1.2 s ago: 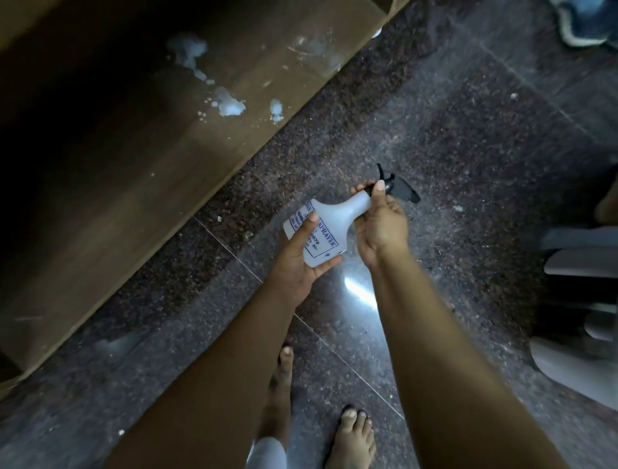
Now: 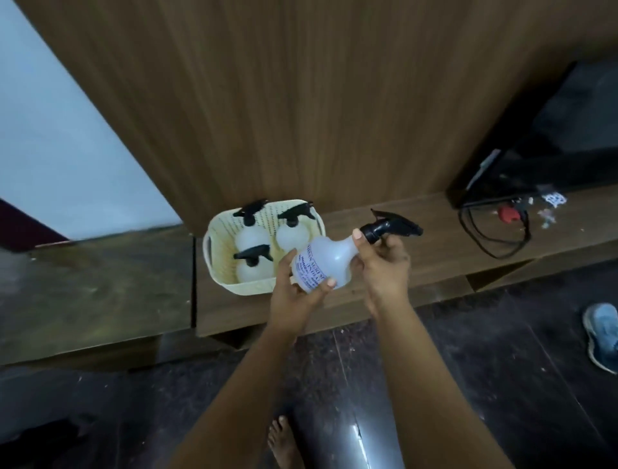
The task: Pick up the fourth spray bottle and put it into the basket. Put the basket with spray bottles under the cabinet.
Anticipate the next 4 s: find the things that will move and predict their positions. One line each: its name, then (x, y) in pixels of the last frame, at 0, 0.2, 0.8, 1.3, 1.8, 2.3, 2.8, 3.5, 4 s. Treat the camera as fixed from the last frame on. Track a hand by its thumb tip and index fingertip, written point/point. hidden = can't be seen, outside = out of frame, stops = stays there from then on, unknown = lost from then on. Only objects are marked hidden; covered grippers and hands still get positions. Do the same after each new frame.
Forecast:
white spray bottle with black trigger: (333, 258) (301, 231) (290, 245) (289, 256) (289, 255) (285, 251) (286, 256) (301, 285) (347, 380)
cream plastic basket: (263, 248) (263, 248) (263, 248) (263, 248) (263, 248) (263, 248) (267, 246) (282, 269) (318, 354)
left hand: (333, 283)/(306, 254) (310, 255)/(282, 232) (290, 267)/(280, 253) (288, 268)/(287, 250) (283, 270)/(278, 254) (266, 240)/(267, 240) (207, 245)/(200, 249) (214, 280)/(220, 273) (249, 373)/(250, 363)
right hand: (353, 234)/(363, 235) (306, 215)/(322, 213) (289, 233)/(304, 233) (287, 253)/(296, 256) (297, 264)/(308, 253) (321, 243)/(323, 232) (318, 229)/(315, 227) (342, 251)/(333, 250) (387, 334)/(377, 336)

